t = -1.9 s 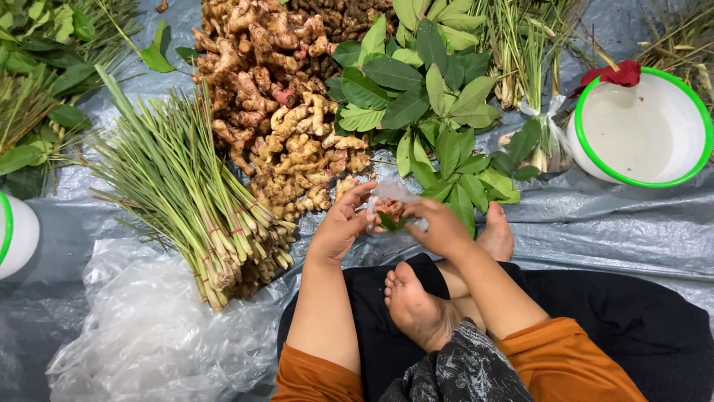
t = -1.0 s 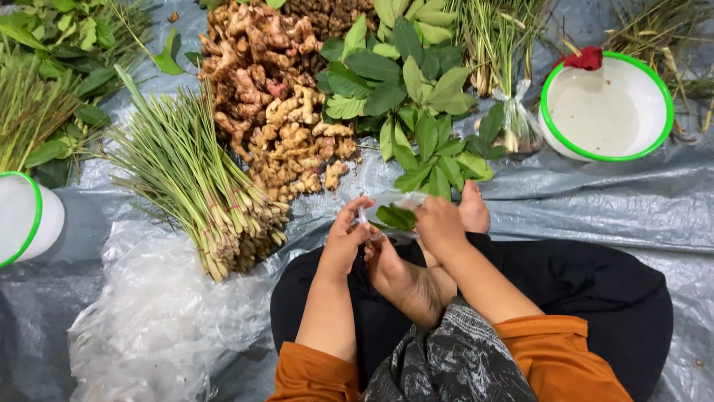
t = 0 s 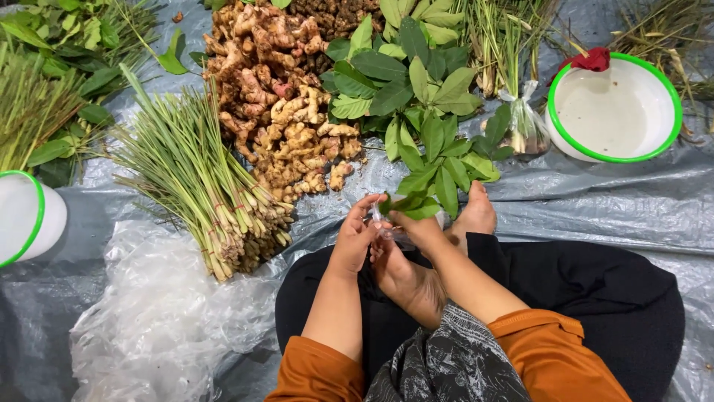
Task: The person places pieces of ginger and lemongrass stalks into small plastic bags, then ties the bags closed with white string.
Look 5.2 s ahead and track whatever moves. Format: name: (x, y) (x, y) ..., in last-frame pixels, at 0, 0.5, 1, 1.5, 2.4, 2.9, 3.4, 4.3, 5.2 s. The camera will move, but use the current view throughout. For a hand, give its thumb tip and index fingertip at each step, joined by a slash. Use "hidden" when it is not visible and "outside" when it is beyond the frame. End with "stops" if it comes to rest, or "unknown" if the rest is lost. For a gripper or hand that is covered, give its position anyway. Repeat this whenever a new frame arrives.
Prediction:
small clear plastic bag of ginger: (402, 221) (413, 212) (417, 210) (416, 213) (404, 215) (411, 199) (401, 199) (404, 216) (410, 208)
small bunch of green leaves: (411, 205) (407, 222) (396, 227) (407, 210) (460, 195) (421, 208) (415, 207) (400, 205) (393, 203)
left hand: (378, 226)/(376, 196) (379, 227)/(378, 200) (379, 227)/(380, 199) (373, 222)/(374, 198) (368, 214)/(369, 192) (382, 230)/(389, 206) (366, 213)/(371, 196) stops
right hand: (394, 216)/(402, 205) (399, 216)/(402, 214) (389, 242)/(383, 225) (387, 225)/(395, 217) (461, 178)/(450, 176) (386, 220)/(388, 223) (379, 229)/(377, 214) (430, 210)/(444, 182) (395, 227)/(388, 216)

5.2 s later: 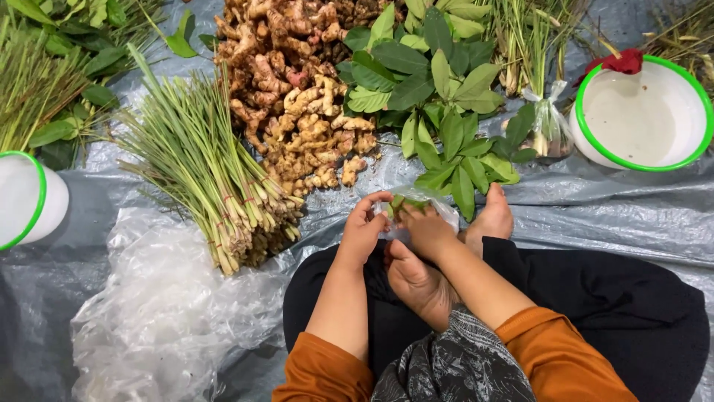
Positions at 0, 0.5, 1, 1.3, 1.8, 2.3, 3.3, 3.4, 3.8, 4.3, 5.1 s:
small clear plastic bag of ginger: (426, 211) (424, 210) (426, 208) (428, 208) (418, 212) (418, 212) (418, 212) (418, 212) (421, 216) (419, 215) (432, 225)
small bunch of green leaves: (408, 204) (414, 205) (399, 209) (400, 216) (395, 215) (395, 215) (395, 215) (395, 215) (405, 220) (406, 219) hidden
small bundle of lemongrass stalks: hidden hidden hidden hidden hidden hidden (544, 201) (563, 205) (476, 210) (459, 187) (440, 178)
left hand: (383, 214)/(389, 197) (384, 214)/(389, 195) (386, 215)/(392, 196) (387, 215)/(392, 197) (363, 206)/(364, 197) (246, 202)/(219, 204) (429, 279)/(432, 252) (400, 249)/(391, 224) (395, 222)/(393, 221) (399, 223)/(395, 208) (429, 217)/(417, 202)
right hand: (410, 229)/(402, 218) (406, 236)/(398, 232) (410, 225)/(413, 231) (416, 223)/(418, 226) (432, 253)/(426, 242) (406, 283)/(393, 276) (489, 230)/(485, 217) (500, 220)/(499, 213) (463, 205)/(452, 199) (418, 213)/(429, 211) (432, 209)/(442, 206)

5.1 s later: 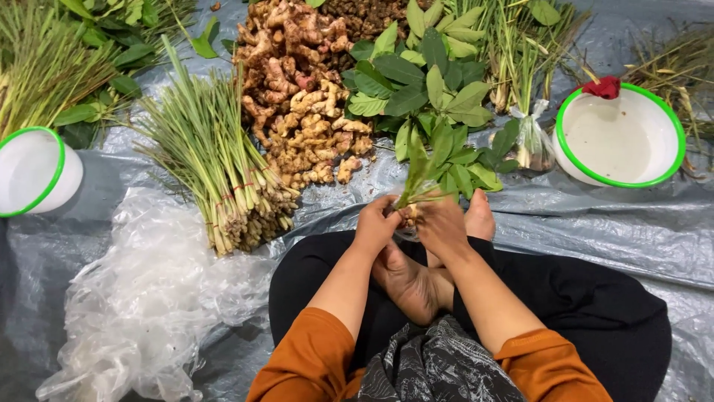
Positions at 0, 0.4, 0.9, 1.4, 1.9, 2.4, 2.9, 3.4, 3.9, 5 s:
small clear plastic bag of ginger: (409, 220) (419, 214) (452, 240) (461, 247) (464, 247) (466, 256) (454, 259) (443, 259) (440, 259) (452, 277)
small bunch of green leaves: hidden hidden hidden (446, 262) (433, 260) (445, 267) hidden hidden hidden (442, 286)
small bundle of lemongrass stalks: (418, 174) (395, 171) (487, 166) (529, 176) (519, 180) (538, 180) (509, 171) (506, 177) (482, 173) (471, 176)
left hand: (406, 211)/(396, 197) (400, 206)/(391, 197) (440, 215)/(434, 198) (451, 244)/(450, 242) (431, 233)/(433, 229) (452, 246)/(447, 234) (454, 252)/(455, 239) (445, 252)/(448, 240) (437, 248)/(437, 230) (456, 257)/(462, 258)
right hand: (408, 202)/(418, 201) (452, 196)/(460, 190) (486, 219)/(481, 210) (513, 217)/(510, 209) (542, 223)/(531, 205) (496, 242)/(499, 228) (464, 248)/(455, 231) (444, 250)/(448, 222) (457, 247)/(447, 217) (463, 244)/(461, 241)

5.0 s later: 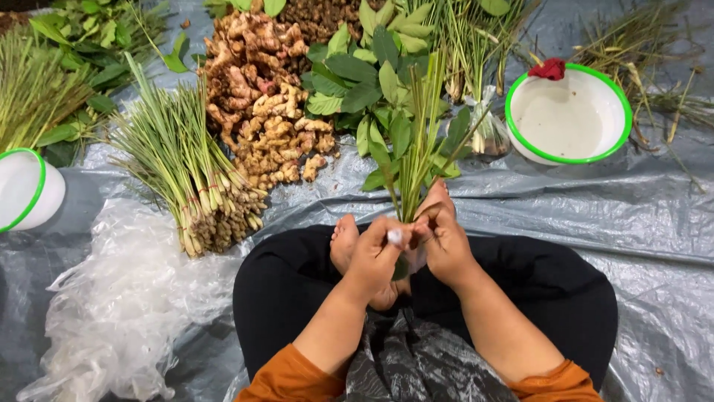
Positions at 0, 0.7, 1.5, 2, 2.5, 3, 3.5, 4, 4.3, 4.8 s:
small clear plastic bag of ginger: (409, 257) (407, 257) (395, 246) (406, 241) (409, 252) (421, 240) (504, 172) (497, 162) (498, 157) (498, 157)
small bunch of green leaves: (400, 266) (391, 259) (381, 252) (405, 247) (407, 258) (423, 246) (502, 177) (490, 168) (483, 170) (483, 170)
small bundle of lemongrass stalks: (416, 160) (420, 166) (399, 144) (384, 160) (393, 159) (437, 154) (517, 87) (503, 76) (472, 84) (472, 84)
left hand: (407, 235)/(413, 236) (394, 232)/(389, 229) (353, 217)/(335, 220) (362, 222)/(346, 227) (384, 231)/(356, 235) (399, 239)/(390, 233) (387, 241)/(385, 243) (381, 241)/(384, 236) (388, 237)/(387, 236) (384, 247)/(390, 239)
right hand: (413, 223)/(414, 221) (405, 233)/(405, 237) (444, 215)/(444, 221) (452, 211)/(450, 215) (422, 238)/(423, 232) (438, 211)/(435, 221) (520, 142)/(518, 141) (516, 140)/(520, 127) (521, 142)/(525, 132) (446, 192)/(444, 175)

